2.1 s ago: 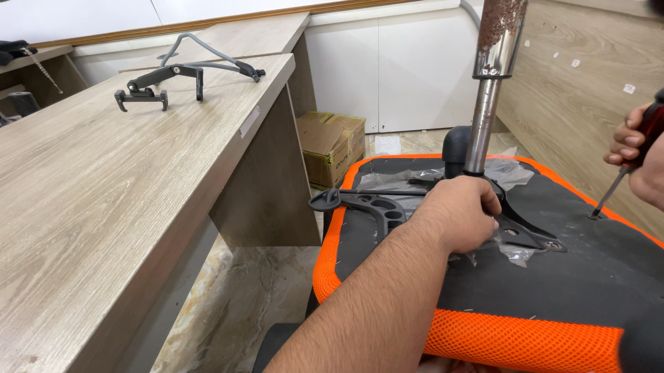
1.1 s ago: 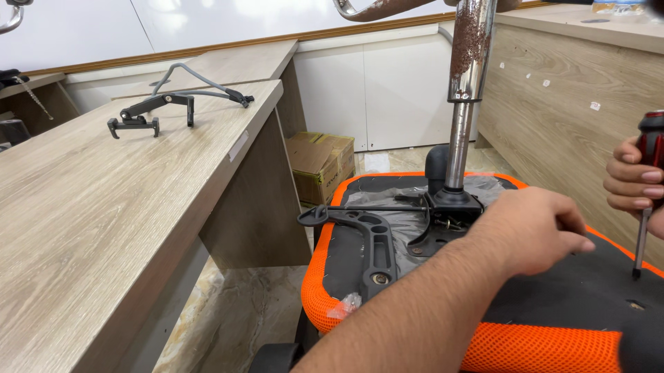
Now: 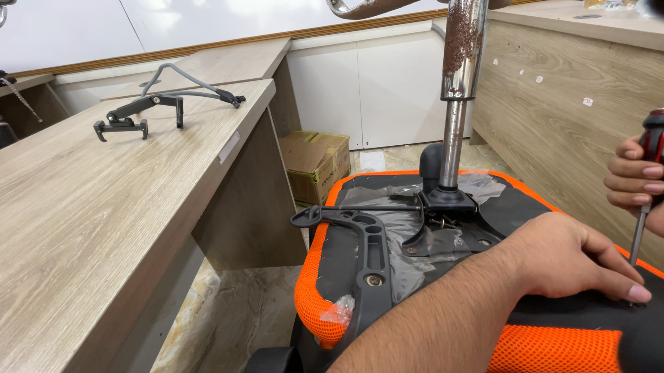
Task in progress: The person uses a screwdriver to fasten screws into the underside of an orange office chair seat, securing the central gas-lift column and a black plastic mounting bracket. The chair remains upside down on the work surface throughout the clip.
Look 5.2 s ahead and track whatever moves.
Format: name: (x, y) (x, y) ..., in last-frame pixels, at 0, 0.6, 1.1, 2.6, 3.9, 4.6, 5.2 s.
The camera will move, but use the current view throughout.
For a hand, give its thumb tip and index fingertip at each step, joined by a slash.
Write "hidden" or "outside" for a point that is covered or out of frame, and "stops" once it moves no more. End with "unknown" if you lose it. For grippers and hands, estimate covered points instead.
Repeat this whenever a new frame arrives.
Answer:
red and black screwdriver: (647, 199) (654, 209) (648, 195) (646, 196) (642, 201) (630, 195) (623, 197)
right hand: (638, 142)/(639, 154) (649, 125)/(654, 135) (637, 134)/(633, 141) (633, 132)/(591, 138) (604, 138)/(596, 147) (610, 134)/(613, 135) (601, 145)/(605, 137)

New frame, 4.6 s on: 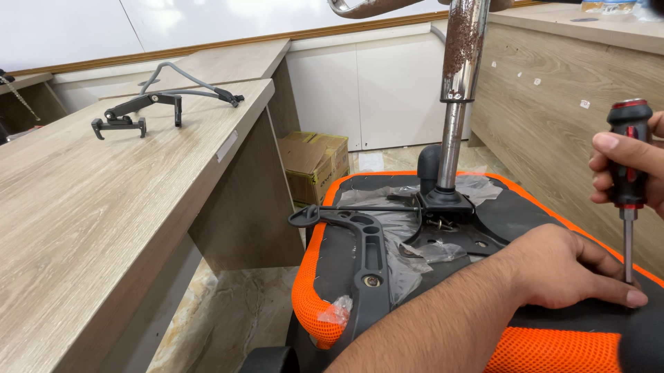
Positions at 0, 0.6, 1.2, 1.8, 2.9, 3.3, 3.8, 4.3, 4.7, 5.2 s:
red and black screwdriver: (629, 199) (622, 201) (639, 202) (622, 200) (614, 200) (620, 197) (619, 197) (615, 199) (630, 201) (630, 200)
left hand: (637, 304)/(621, 290) (636, 310)/(626, 294) (629, 305)/(625, 288) (628, 303)/(610, 285) (617, 300)/(616, 282) (619, 303)/(600, 284) (620, 303)/(606, 285) stops
right hand: (610, 138)/(613, 139) (601, 149)/(605, 141) (661, 110)/(629, 124) (624, 99)/(597, 124) (604, 117)/(602, 115) (646, 96)/(587, 112) (639, 106)/(586, 117) (636, 106)/(591, 118) (654, 94)/(597, 108) (646, 103)/(608, 110)

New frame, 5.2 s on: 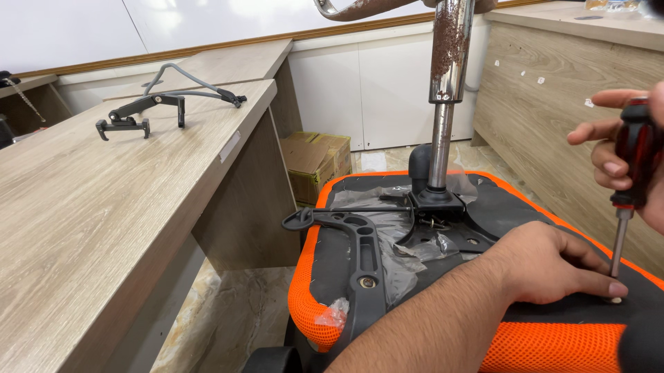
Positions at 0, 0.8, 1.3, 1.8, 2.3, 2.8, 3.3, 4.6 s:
red and black screwdriver: (627, 198) (628, 199) (628, 198) (617, 198) (607, 198) (593, 200) (585, 200) (620, 194)
right hand: (642, 100)/(604, 107) (625, 103)/(591, 133) (642, 98)/(596, 114) (625, 106)/(598, 116) (622, 103)/(590, 112) (582, 109)/(558, 112) (543, 126)/(537, 125) (645, 86)/(606, 104)

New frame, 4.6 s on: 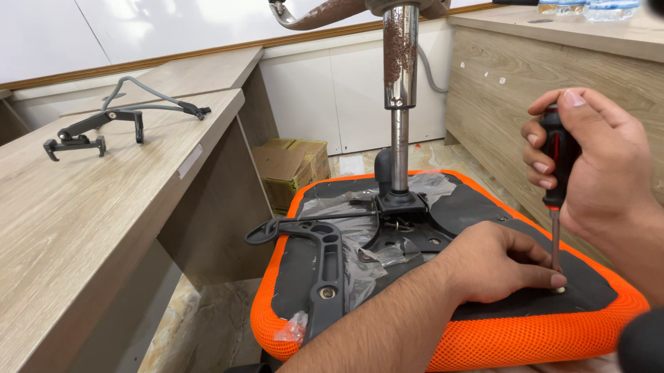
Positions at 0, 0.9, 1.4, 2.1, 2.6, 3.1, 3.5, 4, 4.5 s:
left hand: (562, 288)/(552, 274) (568, 284)/(548, 273) (571, 285)/(546, 273) (571, 274)/(558, 264) (573, 264)/(568, 262) (566, 260)/(564, 260) (568, 268)/(564, 266) (573, 282)/(561, 266) (569, 282)/(555, 273)
right hand: (569, 95)/(538, 112) (563, 94)/(540, 107) (561, 99)/(546, 105) (559, 106)/(526, 119) (539, 115)/(535, 116) (550, 103)/(542, 107) (544, 112)/(541, 114) (564, 96)/(523, 112) (565, 101)/(515, 120)

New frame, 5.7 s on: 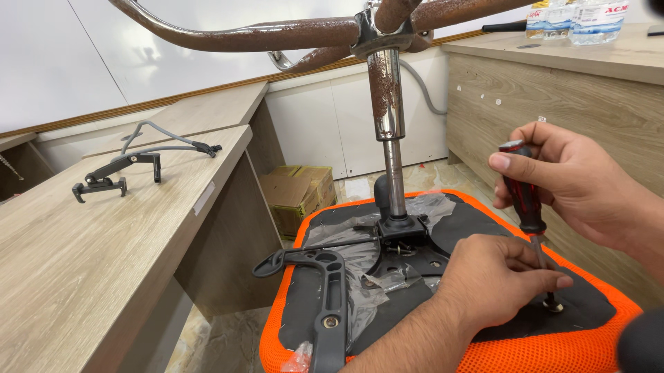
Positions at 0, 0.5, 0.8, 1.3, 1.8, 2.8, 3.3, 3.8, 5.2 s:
left hand: (561, 289)/(543, 280) (559, 282)/(552, 276) (559, 280)/(554, 273) (558, 286)/(555, 269) (556, 282)/(553, 270) (553, 275)/(555, 268) (553, 276)/(554, 274) (559, 280)/(560, 284) (559, 310)/(554, 282)
right hand: (503, 156)/(500, 153) (511, 156)/(500, 158) (518, 160)/(509, 165) (524, 149)/(507, 155) (526, 153)/(504, 159) (524, 145)/(494, 154) (517, 148)/(502, 154) (525, 145)/(513, 150) (496, 144)/(503, 169)

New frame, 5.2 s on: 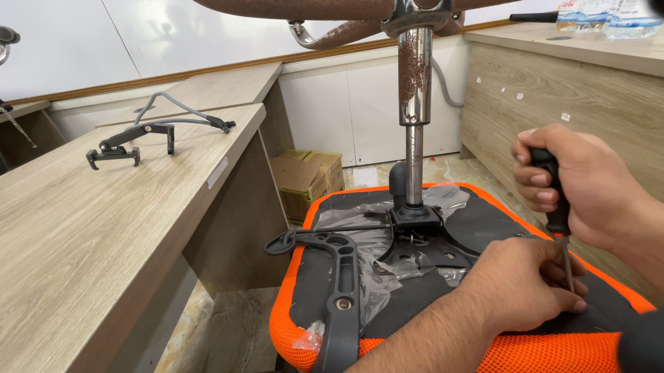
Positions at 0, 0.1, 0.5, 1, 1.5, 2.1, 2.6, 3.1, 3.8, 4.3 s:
red and black screwdriver: (558, 223) (562, 221) (564, 219) (568, 221) (566, 220) (567, 219) (573, 220) (558, 220) (561, 214) (498, 179)
left hand: (580, 309)/(576, 281) (579, 308)/(575, 280) (580, 309)/(578, 281) (582, 310)/(581, 280) (581, 311)/(580, 284) (576, 308)/(575, 282) (577, 311)/(576, 286) (566, 305)/(557, 278) (422, 172)/(408, 174) (424, 180)/(410, 179)
right hand: (531, 134)/(535, 161) (543, 133)/(543, 157) (530, 125)/(551, 149) (522, 116)/(549, 146) (528, 121)/(557, 153) (546, 129)/(542, 158) (555, 124)/(554, 155) (535, 131)/(542, 167) (534, 124)/(546, 152) (561, 115)/(529, 135)

